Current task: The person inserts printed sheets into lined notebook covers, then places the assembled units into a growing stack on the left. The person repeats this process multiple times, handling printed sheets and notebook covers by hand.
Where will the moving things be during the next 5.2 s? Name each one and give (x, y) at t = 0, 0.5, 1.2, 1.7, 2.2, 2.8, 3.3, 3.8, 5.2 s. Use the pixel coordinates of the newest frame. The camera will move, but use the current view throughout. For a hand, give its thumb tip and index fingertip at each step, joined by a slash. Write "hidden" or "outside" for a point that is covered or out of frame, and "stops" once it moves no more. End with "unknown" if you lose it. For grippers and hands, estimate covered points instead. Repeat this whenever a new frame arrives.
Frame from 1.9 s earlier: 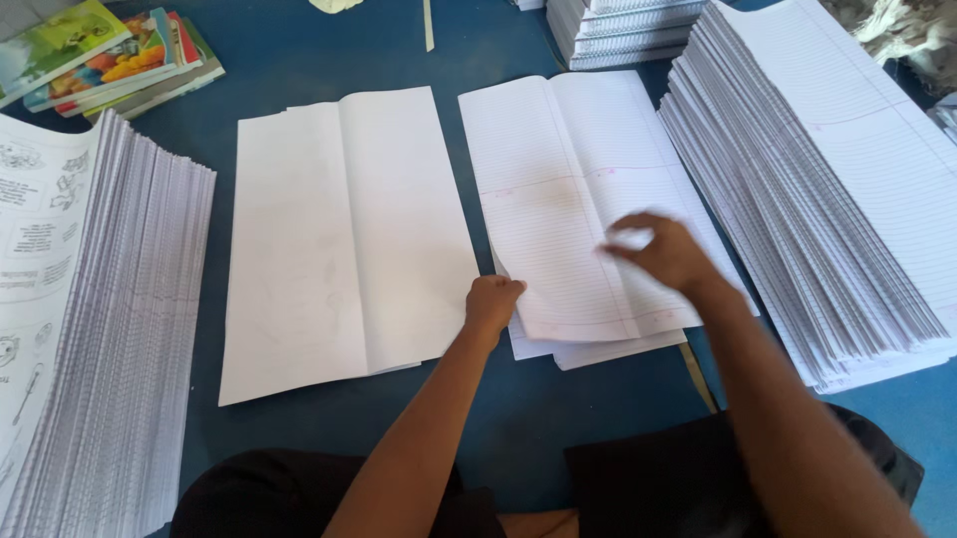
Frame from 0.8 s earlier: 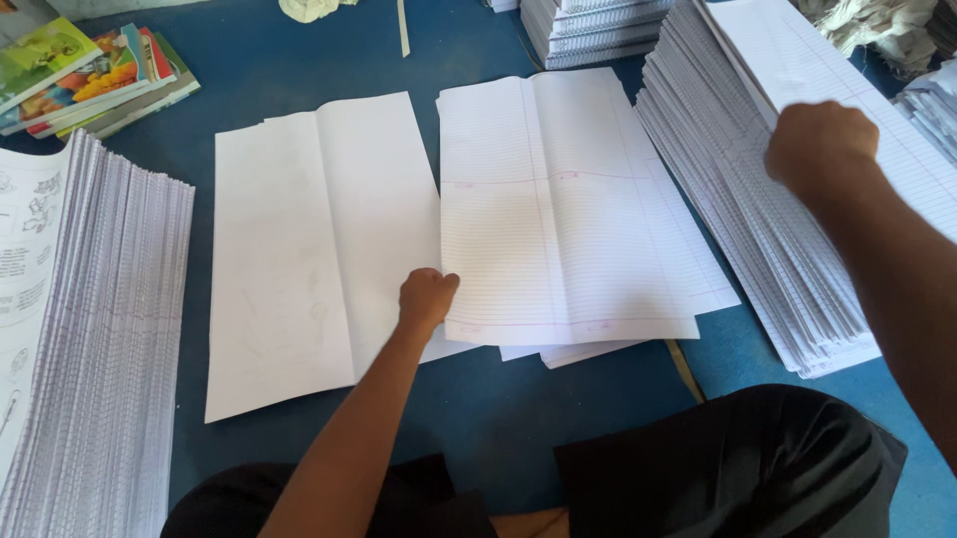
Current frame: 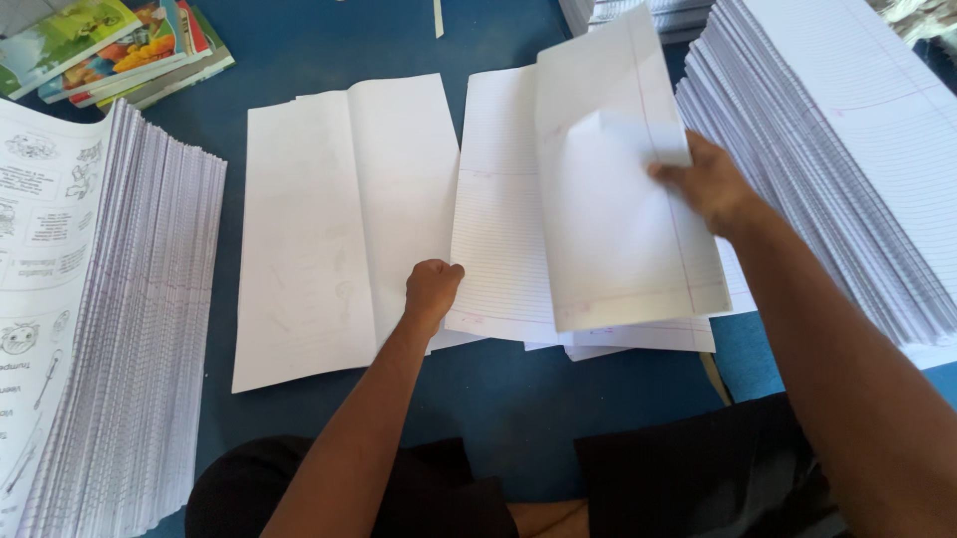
open lined sheet: (523, 209) (552, 207) (551, 205) (597, 168) (608, 199) (604, 211) (601, 216) (600, 212) (414, 210)
folded bundle of lined pages: (621, 179) (638, 203) (632, 205) (656, 240) (672, 299) hidden hidden hidden hidden
left hand: (458, 273)/(450, 289) (459, 273)/(455, 288) (503, 245)/(506, 254) (645, 250)/(634, 265) (666, 279)/(652, 290) (538, 277)/(517, 268) (541, 283)/(540, 282) (535, 285)/(535, 283) (254, 319)/(228, 320)
right hand: (650, 165)/(657, 144) (673, 212)/(685, 200) (667, 229)/(678, 225) (665, 216)/(665, 230) (661, 204)/(660, 217) (642, 241)/(648, 242) (631, 254)/(659, 238) (638, 239)/(647, 245) (450, 233)/(462, 219)

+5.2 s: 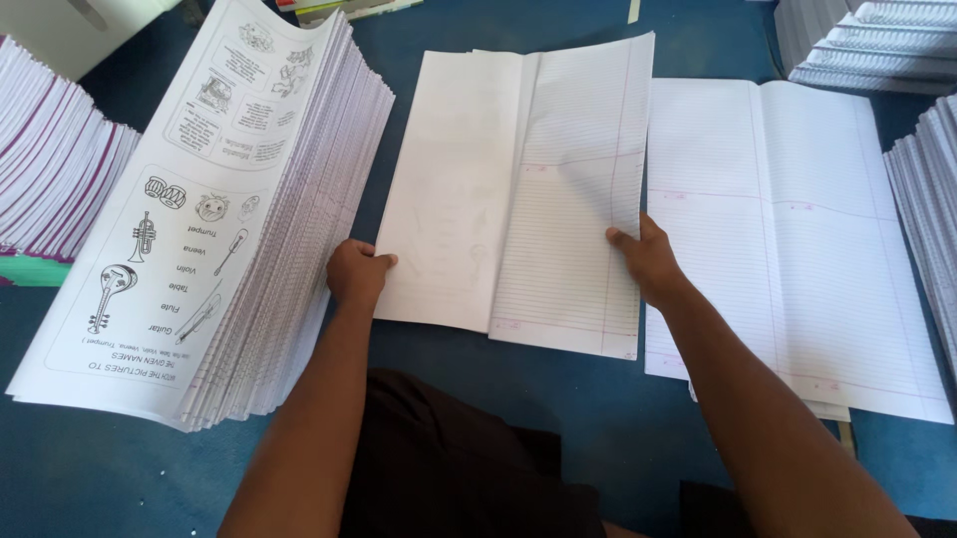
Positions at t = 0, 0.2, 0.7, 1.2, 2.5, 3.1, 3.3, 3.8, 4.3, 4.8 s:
open lined sheet: (577, 197) (576, 201) (575, 203) (577, 205) (580, 188) (574, 188) (572, 189) (609, 230) (611, 306) hidden
sheet printed with instrument pictures: (501, 194) (500, 194) (498, 195) (498, 195) (497, 193) (493, 190) (486, 183) (557, 175) (573, 181) (577, 190)
left hand: (393, 260)/(370, 255) (391, 263)/(369, 253) (386, 258)/(376, 255) (385, 252)/(376, 251) (389, 241)/(378, 256) (404, 206)/(411, 218) (442, 196)/(455, 206) (555, 228)/(562, 237) (591, 252)/(590, 259) (484, 237)/(484, 237)
right hand: (611, 231)/(621, 219) (610, 235)/(624, 223) (609, 238)/(623, 229) (609, 238)/(621, 231) (616, 213)/(622, 201) (610, 215)/(618, 205) (609, 217)/(616, 205) (611, 220)/(613, 211) (615, 198)/(603, 212) (612, 222)/(608, 219)

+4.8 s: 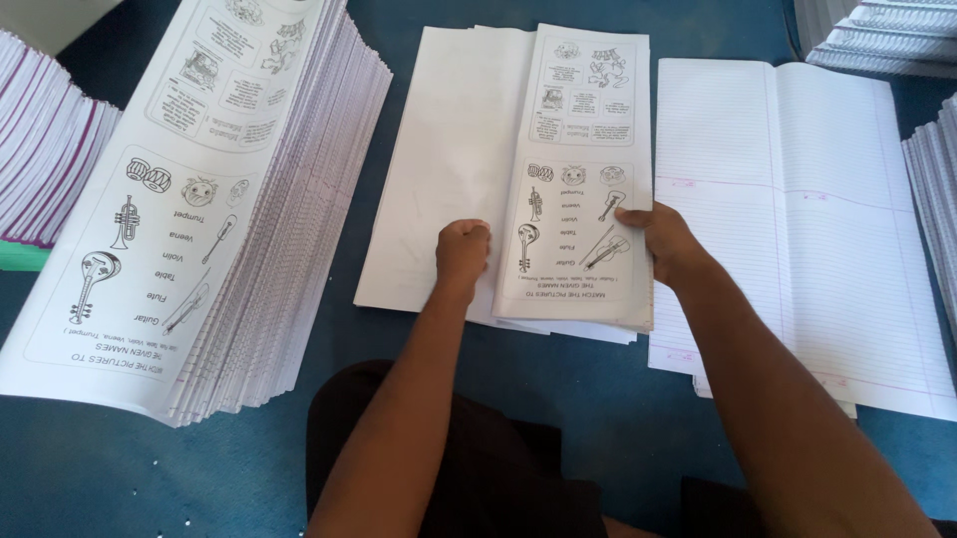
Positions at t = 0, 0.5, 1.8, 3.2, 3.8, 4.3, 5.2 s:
sheet printed with instrument pictures: (583, 176) (585, 180) (652, 156) (783, 112) (783, 109) (765, 111) (705, 94)
left hand: (485, 222)/(485, 223) (524, 229)/(533, 233) (569, 182)/(574, 181) (639, 147)/(636, 128) (645, 160)/(644, 155) (641, 160)/(642, 160) (591, 123)/(584, 134)
right hand: (619, 211)/(614, 208) (623, 199)/(627, 206) (692, 218)/(686, 198) (843, 135)/(872, 73) (830, 142)/(846, 88) (812, 144)/(836, 83) (789, 120)/(798, 74)

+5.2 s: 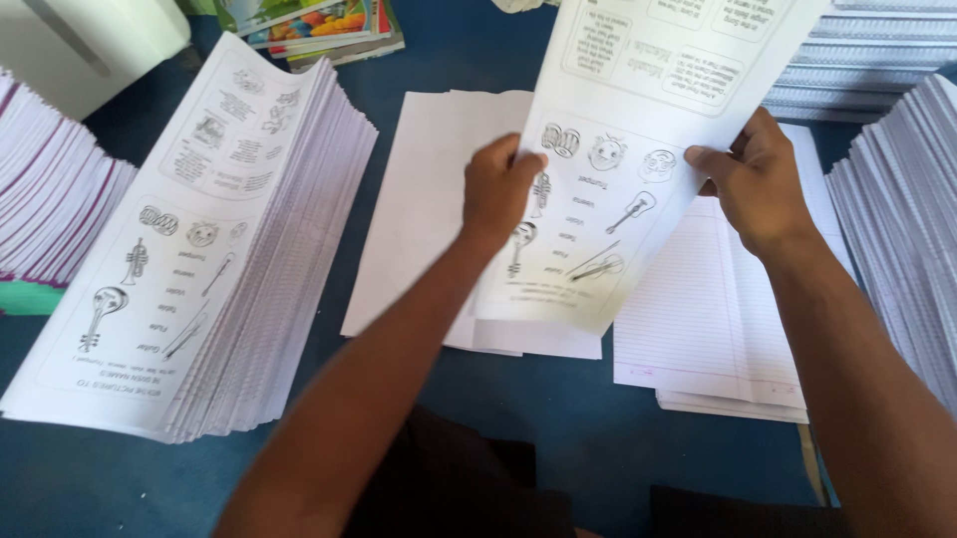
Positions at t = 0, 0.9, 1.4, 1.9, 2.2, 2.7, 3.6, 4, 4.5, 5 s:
sheet printed with instrument pictures: (628, 131) (255, 157) (205, 210) (224, 191) (229, 195) (223, 197) (224, 207) (218, 201) stops
left hand: (540, 158)/(537, 167) (138, 163)/(142, 162) (94, 215)/(97, 215) (130, 196)/(124, 190) (134, 197)/(101, 171) (187, 214)/(210, 189) (150, 192)/(122, 184) (162, 189)/(109, 155) (348, 170)/(334, 146) (532, 297)/(530, 282)
right hand: (693, 149)/(697, 113) (295, 168)/(299, 149) (225, 224)/(243, 186) (252, 195)/(285, 146) (254, 207)/(289, 156) (246, 207)/(289, 156) (254, 214)/(290, 168) (272, 210)/(306, 173) (426, 241)/(449, 224) (587, 295)/(595, 289)

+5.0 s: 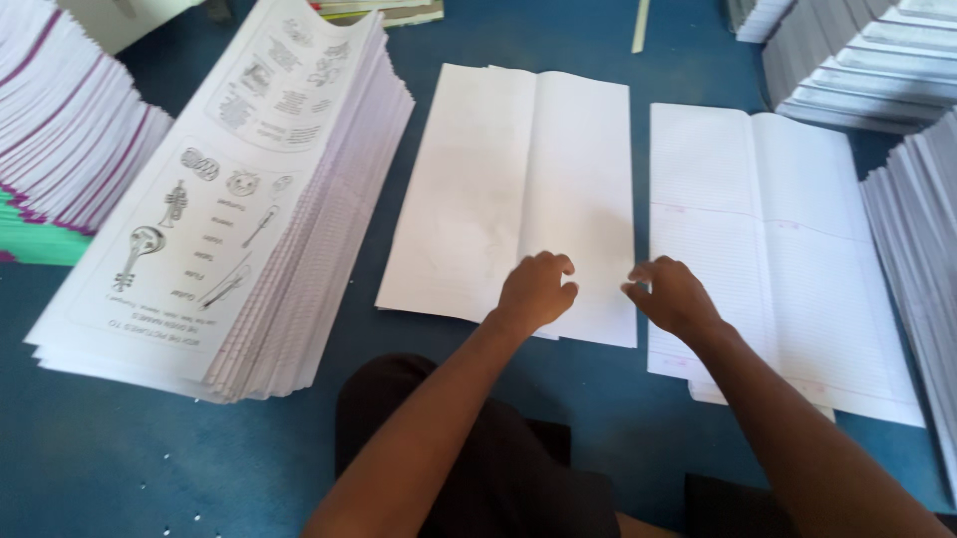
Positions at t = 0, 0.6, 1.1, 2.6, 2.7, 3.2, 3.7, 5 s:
open lined sheet: (766, 251) (766, 251) (760, 248) (680, 233) (678, 235) (671, 245) (670, 243) (653, 241)
folded bundle of lined pages: hidden outside outside outside outside outside outside (876, 260)
left hand: (573, 286)/(570, 272) (582, 314)/(585, 299) (588, 315)/(587, 303) (607, 265)/(602, 266) (602, 268)/(598, 272) (586, 282)/(579, 284) (583, 281)/(575, 283) (578, 286)/(571, 285)
right hand: (626, 288)/(632, 283) (682, 380)/(686, 359) (711, 349)/(717, 354) outside outside outside outside (808, 300)/(837, 279)

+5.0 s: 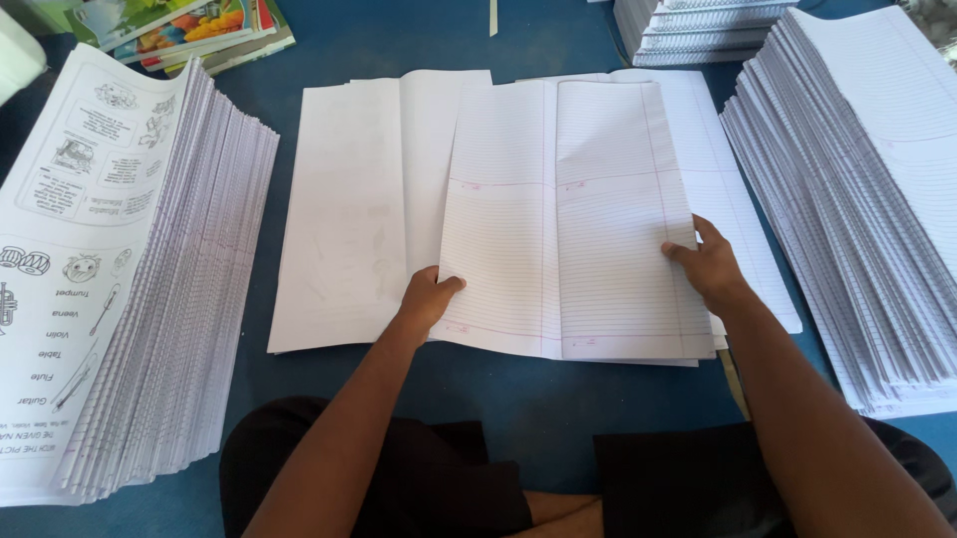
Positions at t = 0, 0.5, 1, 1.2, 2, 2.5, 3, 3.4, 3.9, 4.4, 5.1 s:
open lined sheet: (546, 217) (542, 217) (547, 209) (581, 200) (612, 216) (602, 217) (600, 218) (601, 221) (581, 206) (488, 196) (469, 208)
left hand: (461, 282)/(460, 281) (463, 282)/(462, 280) (553, 257)/(555, 253) (587, 263)/(588, 266) (552, 273)/(547, 262) (546, 277)/(548, 283) (539, 277)/(545, 281) (544, 287)/(546, 294) (445, 277)/(444, 278) (294, 294)/(276, 292) (282, 299)/(269, 298)
right hand: (666, 247)/(691, 221) (659, 248)/(683, 217) (656, 249)/(678, 234) (663, 234)/(675, 243) (651, 257)/(672, 250) (637, 259)/(660, 247) (643, 252)/(661, 266) (637, 260)/(649, 257) (624, 250)/(632, 238) (528, 233)/(533, 221) (507, 248)/(516, 238)

